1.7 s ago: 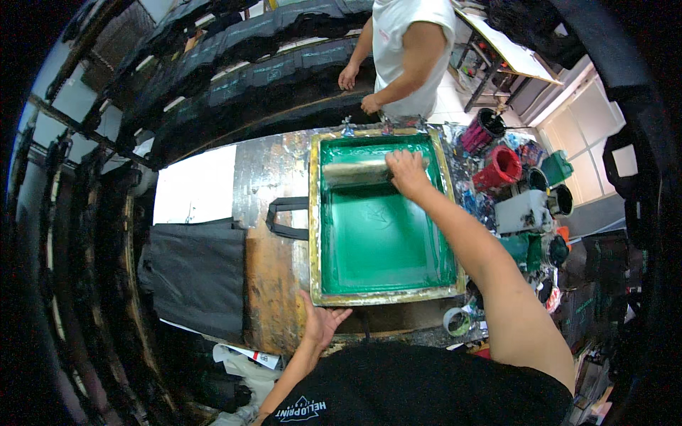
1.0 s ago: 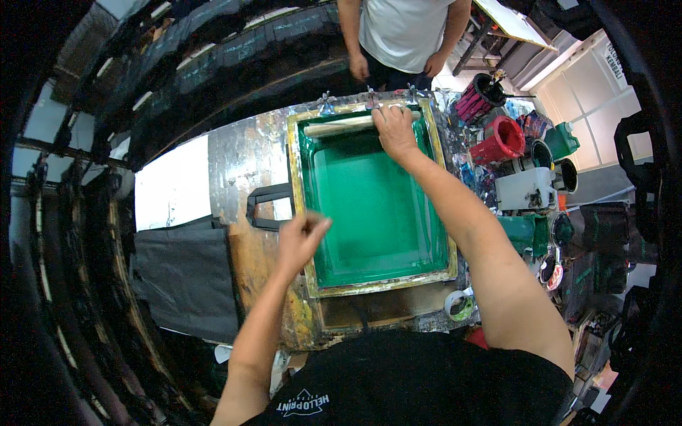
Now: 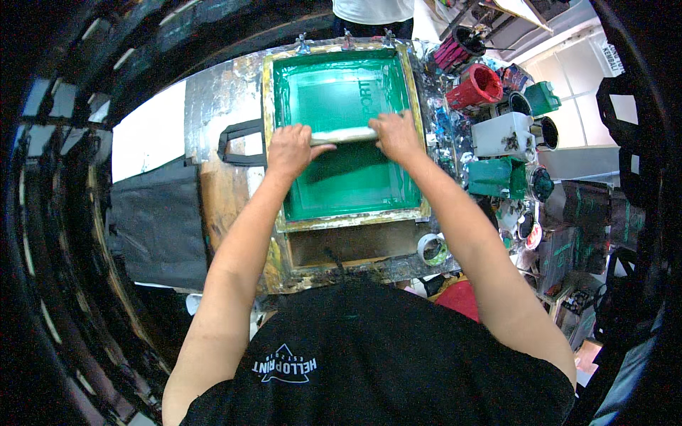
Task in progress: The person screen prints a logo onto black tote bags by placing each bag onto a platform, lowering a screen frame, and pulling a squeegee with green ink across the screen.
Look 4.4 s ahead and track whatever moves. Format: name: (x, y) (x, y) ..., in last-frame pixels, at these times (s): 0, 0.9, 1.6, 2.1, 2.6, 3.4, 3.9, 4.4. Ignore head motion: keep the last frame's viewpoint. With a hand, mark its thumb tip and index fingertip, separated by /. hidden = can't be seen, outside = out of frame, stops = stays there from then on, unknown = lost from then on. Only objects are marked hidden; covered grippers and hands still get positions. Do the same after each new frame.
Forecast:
wooden squeegee: (343, 135) (347, 198) (344, 203) (336, 58) (314, 18) (311, 6) (319, 14) (312, 16)
screen printing frame with green mesh: (343, 122) (343, 122) (347, 136) (349, 84) (335, 59) (343, 53) (342, 50) (321, 43)
black tote bag: (241, 144) (241, 144) (241, 144) (241, 144) (344, 134) (209, 141) stops
left hand: (331, 148)/(304, 140) (326, 220)/(301, 187) (293, 231)/(265, 202) (257, 151)/(222, 136) (277, 179)/(269, 182) (166, 218)/(148, 220) (203, 259)/(177, 252) (195, 258)/(185, 250)
right hand: (379, 141)/(374, 127) (378, 208)/(373, 192) (380, 214)/(373, 194) (357, 59)/(394, 34) (359, 11)/(403, 0) (368, 4)/outside (364, 16)/outside (377, 18)/(409, 2)

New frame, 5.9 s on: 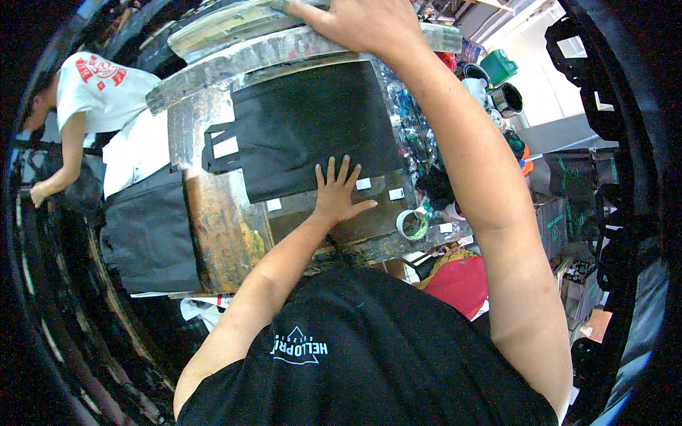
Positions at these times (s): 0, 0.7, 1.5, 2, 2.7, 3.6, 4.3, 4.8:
wooden squeegee: (256, 19) (269, 31) (317, 173) (302, 112) (293, 64) (326, 139) (296, 71) (287, 56)
screen printing frame with green mesh: (293, 47) (291, 61) (314, 122) (315, 131) (317, 133) (313, 121) (316, 128) (315, 128)
black tote bag: (314, 130) (220, 149) stops
left hand: (373, 205)/(357, 165) (288, 171)/(285, 149) (239, 214)/(271, 206) (236, 214)/(269, 207) (243, 215)/(275, 214) (235, 212)/(263, 207) (239, 216)/(275, 212) (248, 203)/(276, 238)
right hand: (281, 0)/outside (291, 28)/(327, 7) (353, 176)/(342, 150) (336, 114)/(324, 92) (325, 66)/(318, 44) (361, 138)/(345, 120) (327, 64)/(308, 47) (323, 53)/(310, 36)

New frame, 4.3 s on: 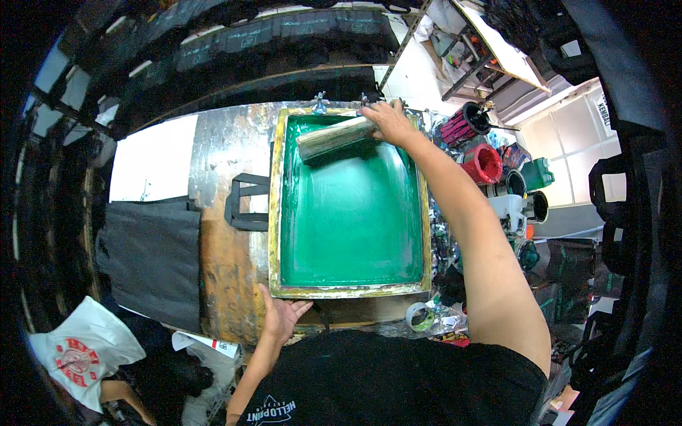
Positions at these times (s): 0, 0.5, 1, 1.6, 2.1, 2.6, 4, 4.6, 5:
wooden squeegee: (343, 135) (340, 118) (349, 122) (346, 199) (345, 253) (346, 276) (365, 106) (359, 89) (370, 115)
screen printing frame with green mesh: (350, 202) (347, 199) (350, 206) (350, 206) (350, 206) (349, 204) (362, 128) (341, 121) (347, 138)
black tote bag: (247, 202) (247, 202) (247, 202) (247, 202) (247, 202) (247, 202) (347, 200) (203, 215) (174, 213)
left hand: (259, 284)/(291, 279) (267, 266)/(287, 302) (346, 134)/(325, 114) (337, 207)/(313, 199) (337, 263)/(314, 254) (293, 291)/(271, 266) (283, 247)/(270, 243) (121, 240)/(115, 236) (187, 289)/(166, 279)
right hand: (376, 136)/(362, 113) (376, 125)/(368, 103) (382, 135)/(377, 116) (376, 202)/(372, 193) (376, 258)/(369, 247) (371, 289)/(371, 272) (415, 82)/(460, 104) (420, 90)/(450, 76) (422, 126)/(452, 106)

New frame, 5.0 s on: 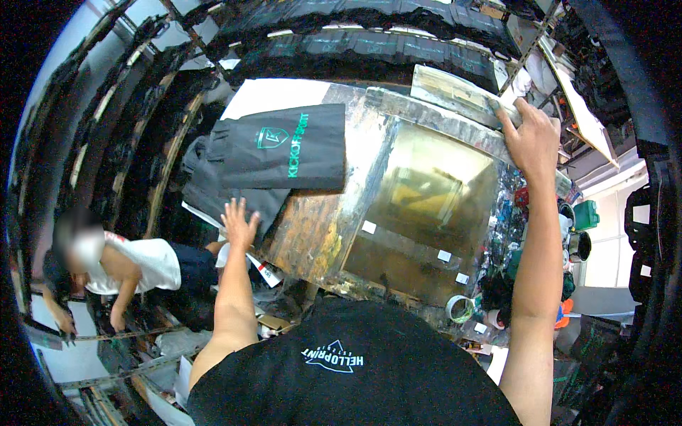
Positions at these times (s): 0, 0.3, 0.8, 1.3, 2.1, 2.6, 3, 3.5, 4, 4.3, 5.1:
wooden squeegee: (469, 98) (469, 96) (468, 98) (470, 101) (462, 95) (467, 108) (427, 202) (417, 229) (437, 141) (438, 131) (438, 142)
screen printing frame with green mesh: (448, 121) (449, 120) (452, 123) (453, 124) (456, 125) (455, 127) (437, 176) (432, 185) stops
black tote bag: (229, 194) (223, 205) (230, 198) (311, 173) (425, 188) (426, 190) (347, 155) stops
left hand: (257, 215)/(241, 199) (256, 227)/(240, 208) (249, 226)/(245, 214) (356, 208)/(348, 200) (431, 269)/(440, 231) (436, 261)/(435, 223) (331, 197)/(358, 204) (342, 215)/(365, 225) (340, 217)/(363, 231) (346, 220)/(361, 256) (430, 143)/(413, 130)
right hand: (498, 107)/(518, 107) (495, 108)/(515, 106) (494, 109)/(514, 112) (495, 109)/(513, 105) (493, 96)/(518, 113) (488, 101)/(512, 120) (456, 223)/(464, 197) (441, 250)/(445, 226) (460, 159)/(459, 138) (461, 145)/(460, 123) (460, 151)/(457, 143)

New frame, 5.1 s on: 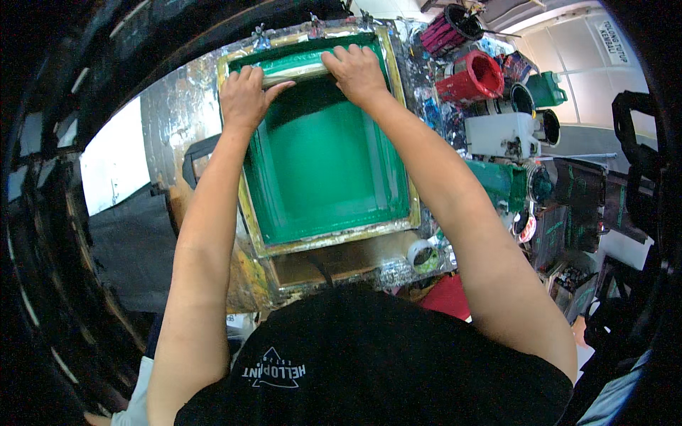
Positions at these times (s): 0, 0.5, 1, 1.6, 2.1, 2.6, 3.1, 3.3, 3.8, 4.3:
wooden squeegee: (299, 73) (321, 198) (323, 221) (323, 236) (269, 138) (205, 8) outside outside (259, 30) (241, 42)
screen printing frame with green mesh: (318, 144) (318, 144) (318, 144) (323, 149) (310, 125) (288, 39) (273, 45) (268, 49) (277, 77) (282, 86)
black tote bag: (198, 160) (198, 160) (198, 160) (198, 160) (198, 160) (298, 137) (151, 186) (149, 206) stops
black tote bag: (130, 250) (130, 250) (130, 250) (130, 250) (130, 250) (130, 250) (130, 250) (130, 250) (153, 242) (200, 192)
left hand: (288, 84)/(257, 81) (311, 208)/(280, 204) (290, 245)/(247, 223) (271, 255)/(244, 235) (227, 179)/(180, 174) (200, 195)/(206, 191) (127, 275)/(130, 272) (141, 294)/(144, 301) (181, 282)/(167, 275) (281, 220)/(263, 193)
right hand: (337, 68)/(327, 59) (357, 191)/(348, 180) (361, 219)/(345, 208) (366, 237)/(348, 225) (310, 138)/(369, 53) outside outside outside (337, 36)/outside (314, 37)/outside

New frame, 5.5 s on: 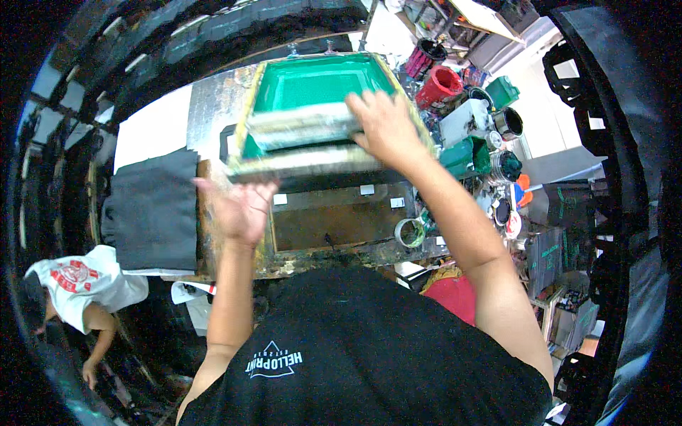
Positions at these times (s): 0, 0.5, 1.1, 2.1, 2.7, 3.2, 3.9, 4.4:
wooden squeegee: (320, 125) (317, 175) (311, 72) (321, 137) (318, 181) (325, 178) (299, 22) (296, 9)
screen printing frame with green mesh: (325, 101) (327, 127) (327, 126) (327, 126) (327, 126) (329, 124) (317, 58) (312, 50)
black tote bag: (227, 144) (227, 144) (227, 144) (227, 144) (227, 144) (227, 144) (328, 134) (247, 141)
left hand: (193, 180)/(242, 155) (247, 203)/(274, 199) (259, 205)/(292, 230) (312, 145)/(292, 138) (304, 202)/(277, 167) (274, 210)/(251, 192) (270, 179)/(253, 175) (164, 174)/(166, 164)
right hand: (359, 134)/(353, 103) (354, 177)/(342, 158) (339, 75)/(329, 56) (349, 135)/(343, 128) (353, 180)/(343, 168) (357, 189)/(346, 167) (323, 18)/outside (317, 9)/(342, 1)

